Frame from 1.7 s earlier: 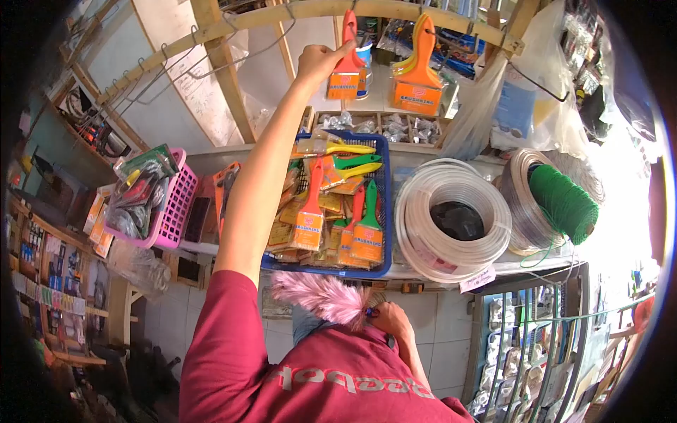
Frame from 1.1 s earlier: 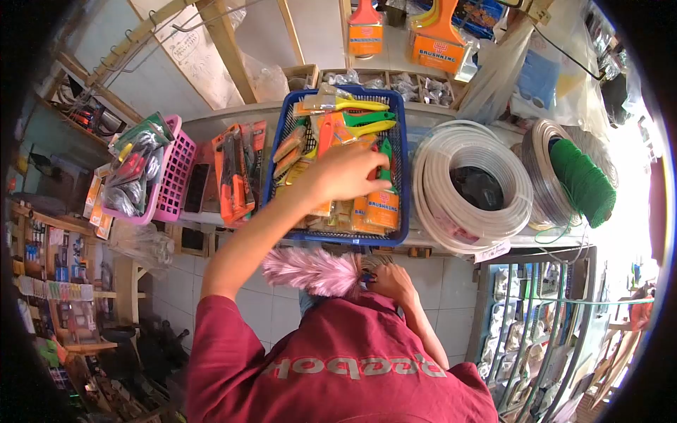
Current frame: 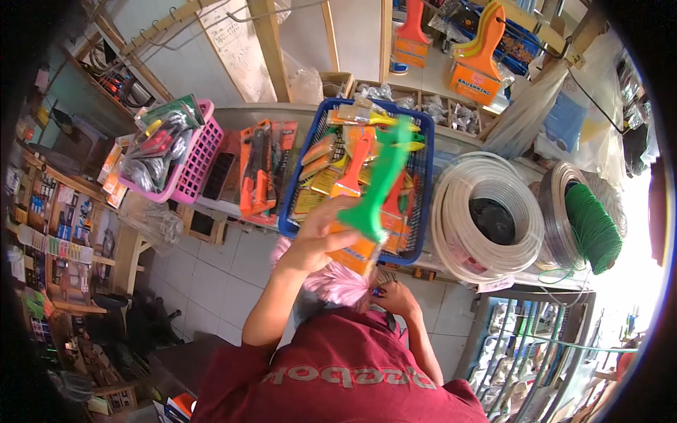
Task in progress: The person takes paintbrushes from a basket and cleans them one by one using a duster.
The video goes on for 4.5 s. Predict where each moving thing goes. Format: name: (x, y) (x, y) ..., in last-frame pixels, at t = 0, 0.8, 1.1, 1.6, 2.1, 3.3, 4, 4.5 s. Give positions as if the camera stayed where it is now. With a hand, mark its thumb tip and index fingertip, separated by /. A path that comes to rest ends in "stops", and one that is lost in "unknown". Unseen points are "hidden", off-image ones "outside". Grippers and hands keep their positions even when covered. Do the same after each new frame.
pink feather duster: (333, 281) (327, 258) (308, 257) (292, 276) (319, 260) (338, 277) (316, 289) (313, 304)
green-handled paintbrush: (370, 206) (169, 272) (178, 272) (203, 254) (215, 253) (246, 261) (294, 268) (290, 278)
left hand: (354, 239)/(366, 200) (162, 288)/(167, 263) (171, 285)/(179, 263) (192, 270)/(204, 247) (200, 265)/(213, 242) (229, 268)/(249, 252) (258, 284)/(287, 286) (255, 284)/(285, 284)
right hand: (371, 298)/(373, 291) (283, 310)/(279, 304) (291, 305)/(293, 294) (294, 307)/(297, 295) (303, 293)/(310, 277) (321, 307)/(325, 297) (349, 309)/(354, 310) (354, 313)/(355, 312)

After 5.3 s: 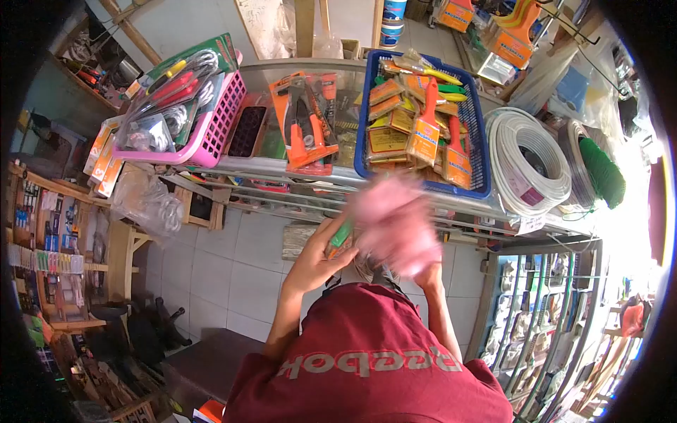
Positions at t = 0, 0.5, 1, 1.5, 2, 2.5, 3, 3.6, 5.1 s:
pink feather duster: (396, 225) (427, 193) (392, 201) (352, 240) (357, 231) (369, 208) (338, 205) (277, 253) (330, 241)
green-handled paintbrush: (341, 235) (337, 216) (329, 227) (345, 198) (342, 183) (284, 226) (228, 272) (204, 292) (285, 206)
left hand: (354, 247)/(351, 209) (335, 236)/(335, 207) (335, 246)/(335, 219) (325, 240)/(325, 210) (304, 236)/(288, 195) (279, 247)/(253, 217) (232, 287)/(209, 272) (212, 304)/(187, 289) (278, 235)/(296, 217)
right hand: (410, 249)/(412, 246) (407, 248)/(403, 237) (409, 242)/(410, 237) (395, 253)/(397, 241) (398, 253)/(396, 236) (380, 259)/(378, 242) (341, 281)/(335, 283) (300, 286)/(296, 281) (366, 240)/(366, 224)

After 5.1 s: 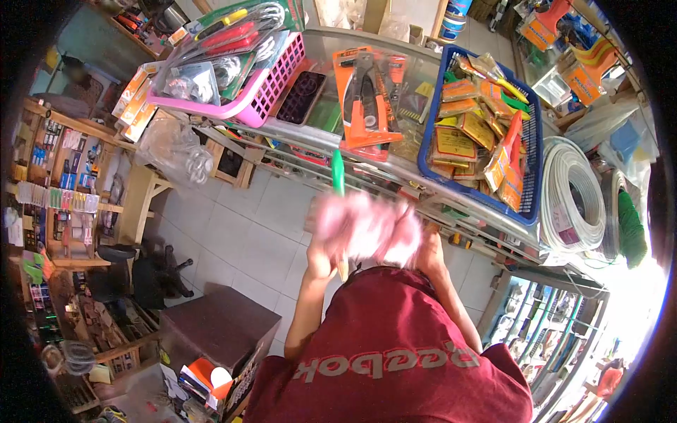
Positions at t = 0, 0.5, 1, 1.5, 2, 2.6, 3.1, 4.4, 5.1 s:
pink feather duster: (368, 229) (365, 257) (371, 250) (375, 246) (384, 229) (376, 230) (386, 229) (326, 256) (410, 202)
green-handled paintbrush: (338, 188) (342, 204) (340, 200) (324, 208) (320, 216) (319, 211) (336, 209) (298, 253) (320, 261)
left hand: (325, 219)/(346, 202) (339, 205)/(343, 166) (333, 202)/(338, 161) (326, 217)/(331, 175) (321, 223)/(329, 181) (312, 217)/(317, 179) (337, 216)/(353, 183) (288, 272)/(300, 261) (286, 242)/(331, 240)
right hand: (404, 237)/(408, 220) (418, 243)/(417, 227) (421, 249)/(421, 247) (420, 251)/(419, 240) (417, 250)/(415, 243) (415, 258)/(417, 244) (418, 260)/(418, 243) (364, 270)/(361, 260) (406, 258)/(410, 251)

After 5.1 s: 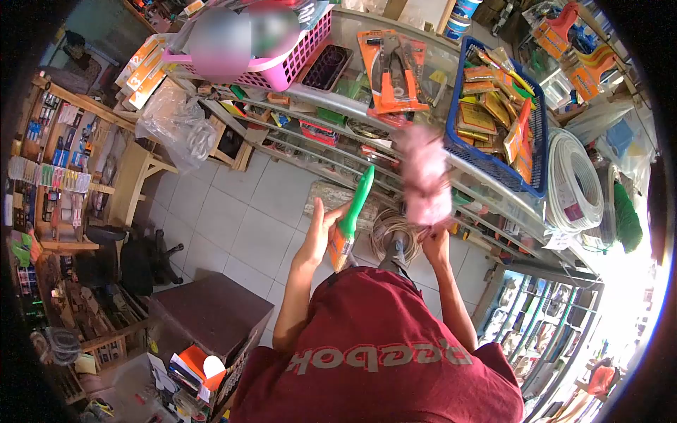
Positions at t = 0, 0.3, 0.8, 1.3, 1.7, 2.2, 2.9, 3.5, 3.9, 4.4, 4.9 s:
pink feather duster: (425, 178) (429, 174) (363, 225) (395, 184) (358, 227) (386, 223) (389, 196) (388, 202) (392, 210) (393, 220) (388, 225)
green-handled paintbrush: (348, 222) (349, 220) (350, 198) (333, 225) (338, 199) (311, 207) (313, 207) (320, 208) (322, 211) (333, 201) (385, 167)
left hand: (315, 198)/(357, 202) (318, 195)/(357, 197) (301, 207)/(336, 201) (297, 210)/(336, 209) (300, 209)/(335, 203) (309, 200)/(316, 177) (295, 197)/(312, 179) (305, 197)/(324, 193) (305, 201)/(323, 201) (325, 190)/(336, 183) (397, 144)/(391, 124)
right hand: (421, 232)/(424, 226) (421, 229)/(421, 227) (411, 232)/(410, 225) (398, 231)/(397, 219) (398, 240)/(400, 230) (393, 251)/(394, 236) (403, 243)/(405, 233) (400, 243)/(403, 231) (396, 250)/(400, 228) (406, 252)/(407, 246) (417, 251)/(417, 244)

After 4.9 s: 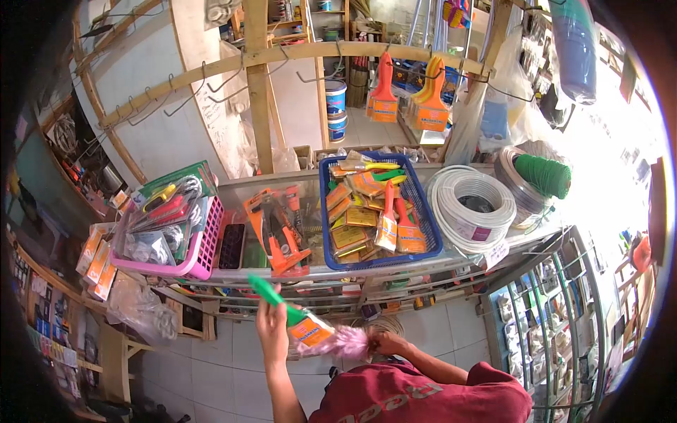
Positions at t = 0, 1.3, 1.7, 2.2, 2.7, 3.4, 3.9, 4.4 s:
pink feather duster: (341, 343) (374, 308) (378, 305) (358, 315) (342, 321) (347, 324) (346, 328) (370, 324)
green-handled paintbrush: (293, 315) (392, 111) (389, 98) stops
left hand: (282, 304)/(276, 288) (411, 93)/(404, 63) (420, 80)/(418, 55) (416, 163)/(429, 126) (336, 168)/(340, 129) (291, 151)/(287, 116) (338, 241)/(333, 219) (407, 228)/(403, 212)
right hand: (375, 349)/(373, 344) (411, 311)/(407, 308) (411, 308)/(406, 305) (393, 319)/(389, 316) (377, 314)/(374, 310) (386, 328)/(382, 326) (386, 335)/(382, 331) (395, 333)/(392, 329)

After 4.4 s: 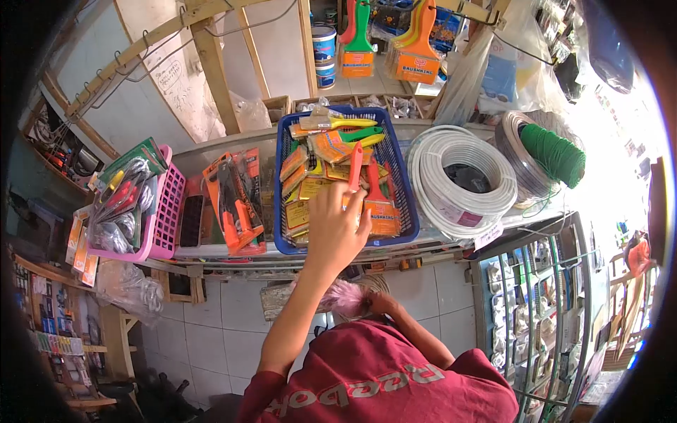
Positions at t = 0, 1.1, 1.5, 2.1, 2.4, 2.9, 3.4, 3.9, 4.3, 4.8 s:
pink feather duster: (343, 297) (345, 300) (343, 287) (434, 256) (394, 233) (381, 230) (368, 230) (359, 232) (339, 236) (303, 241)
wide red-handled paintbrush: (379, 204) (393, 197) (392, 186) (314, 190) (315, 196) (317, 194) (313, 195) (314, 190) (280, 252) (258, 276)
narrower red-handled paintbrush: (352, 185) (362, 201) stops
left hand: (369, 213)/(363, 193) (396, 202)/(380, 191) (387, 196)/(376, 191) (318, 207)/(302, 176) (288, 207)/(307, 182) (287, 207)/(304, 184) (289, 208)/(305, 185) (302, 210)/(320, 192) (256, 267)/(275, 243) (242, 298)/(251, 270)
right hand: (369, 310)/(366, 304) (371, 304)/(357, 297) (379, 301)/(370, 293) (387, 293)/(390, 282) (376, 290)/(375, 289) (371, 286)/(371, 278) (368, 288)/(363, 283) (369, 283)/(366, 268) (351, 289)/(345, 278) (323, 300)/(317, 279)

